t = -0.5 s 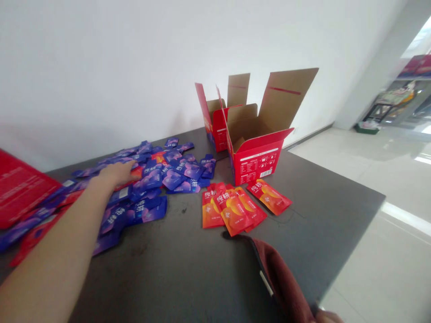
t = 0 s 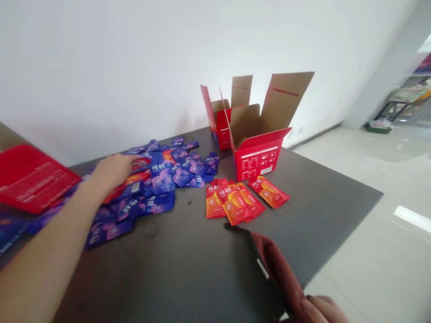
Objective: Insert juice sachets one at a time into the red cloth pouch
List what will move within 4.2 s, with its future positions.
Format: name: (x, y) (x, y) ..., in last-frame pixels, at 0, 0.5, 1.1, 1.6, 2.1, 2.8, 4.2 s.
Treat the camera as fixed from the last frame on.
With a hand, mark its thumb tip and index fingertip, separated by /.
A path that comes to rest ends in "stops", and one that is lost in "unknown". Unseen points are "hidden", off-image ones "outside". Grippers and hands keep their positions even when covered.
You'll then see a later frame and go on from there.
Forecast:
dark red cloth: hidden outside outside outside outside outside (193, 313)
red-orange juice sachet: (139, 165) (103, 297) outside outside outside outside outside
left hand: (139, 158)/(139, 155) outside/(87, 292) outside outside outside outside outside

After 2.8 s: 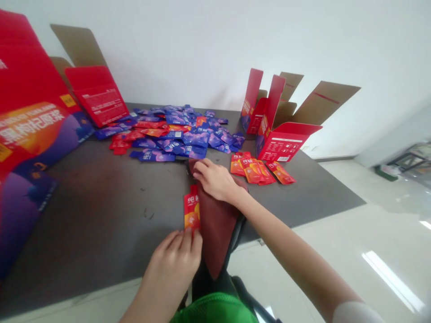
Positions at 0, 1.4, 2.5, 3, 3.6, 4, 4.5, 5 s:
dark red cloth: (217, 220) (215, 217) (218, 216) (215, 220) (220, 225) (213, 212) (214, 210) (224, 224)
red-orange juice sachet: (193, 212) (192, 211) (193, 203) (191, 208) (191, 212) (191, 205) (192, 205) (193, 213)
left hand: (184, 246)/(197, 234) (186, 241)/(201, 229) (184, 232)/(198, 229) stops
right hand: (196, 173)/(196, 172) (187, 182)/(186, 180) (193, 169)/(193, 169) (181, 185)/(177, 183) (186, 204)/(182, 203) (184, 173)/(183, 172) (182, 178)/(179, 177) (192, 209)/(185, 207)

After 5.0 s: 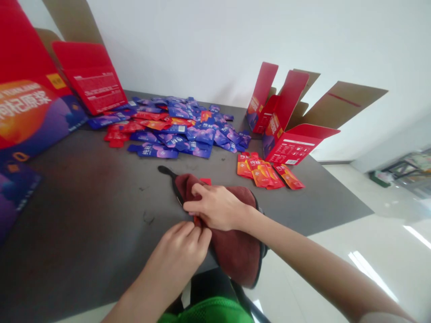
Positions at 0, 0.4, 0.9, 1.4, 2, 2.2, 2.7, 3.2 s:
dark red cloth: (232, 233) (222, 216) (231, 235) (231, 226) (225, 213) (334, 225) outside outside
red-orange juice sachet: (198, 219) (199, 209) (199, 217) (203, 206) (204, 208) (233, 192) (290, 169) (281, 169)
left hand: (192, 239)/(205, 238) (194, 236)/(206, 237) (194, 238)/(205, 239) (197, 235)/(208, 239) (198, 233)/(209, 234) (219, 219)/(227, 209) (305, 184)/(299, 179) (294, 190)/(289, 182)
right hand: (197, 214)/(189, 211) (189, 177)/(186, 174) (194, 211)/(189, 208) (198, 183)/(194, 181) (208, 162)/(204, 159) (391, 198)/(368, 184) outside outside

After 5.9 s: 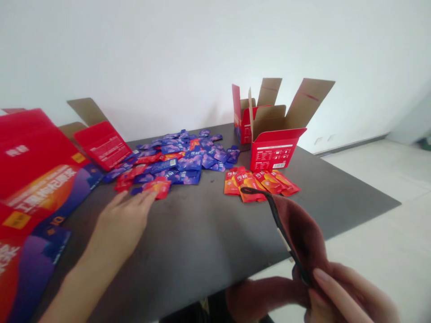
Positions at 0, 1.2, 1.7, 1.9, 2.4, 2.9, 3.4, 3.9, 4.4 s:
dark red cloth: (296, 256) (215, 253) (219, 257) (223, 261) (221, 257) (218, 235) (224, 259) (227, 257) (221, 231)
red-orange juice sachet: (157, 188) (180, 251) (181, 259) (184, 253) (191, 240) (188, 240) (189, 253) (197, 239) (195, 232)
left hand: (142, 207)/(155, 194) (173, 304)/(192, 277) (172, 300)/(193, 272) (175, 297)/(193, 273) (188, 281)/(198, 266) (191, 278)/(201, 264) (191, 279)/(201, 262) (192, 273)/(205, 262) (194, 266)/(204, 266)
right hand: (313, 275)/(323, 271) (169, 222)/(173, 216) (177, 260)/(182, 242) (179, 243)/(182, 237) (176, 222)/(180, 217) (178, 207)/(181, 203) (179, 246)/(182, 241) (182, 224)/(186, 219) (184, 203)/(185, 199)

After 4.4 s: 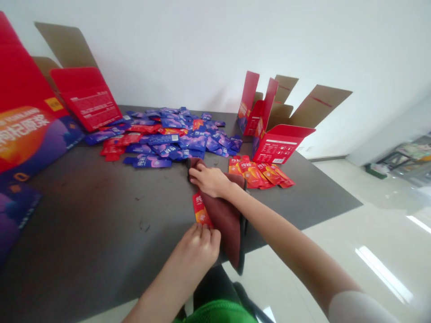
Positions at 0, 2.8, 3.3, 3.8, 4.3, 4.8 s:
dark red cloth: (222, 214) (232, 213) (232, 213) (232, 213) (230, 224) (229, 226)

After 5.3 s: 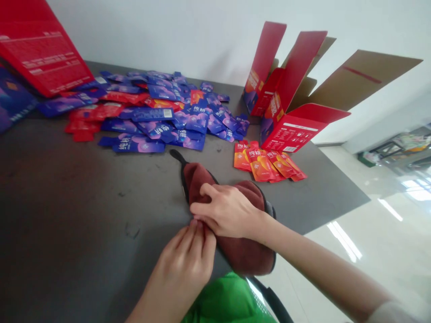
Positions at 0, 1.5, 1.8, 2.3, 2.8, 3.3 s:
dark red cloth: (234, 229) (233, 227) (231, 201) (233, 213) (390, 244) (388, 257)
red-orange juice sachet: hidden (200, 209) (208, 212) (207, 213) (250, 180) (279, 159)
right hand: (198, 217)/(196, 213) (194, 210)/(188, 208) (190, 170)/(188, 166) (193, 187)/(183, 183) outside outside

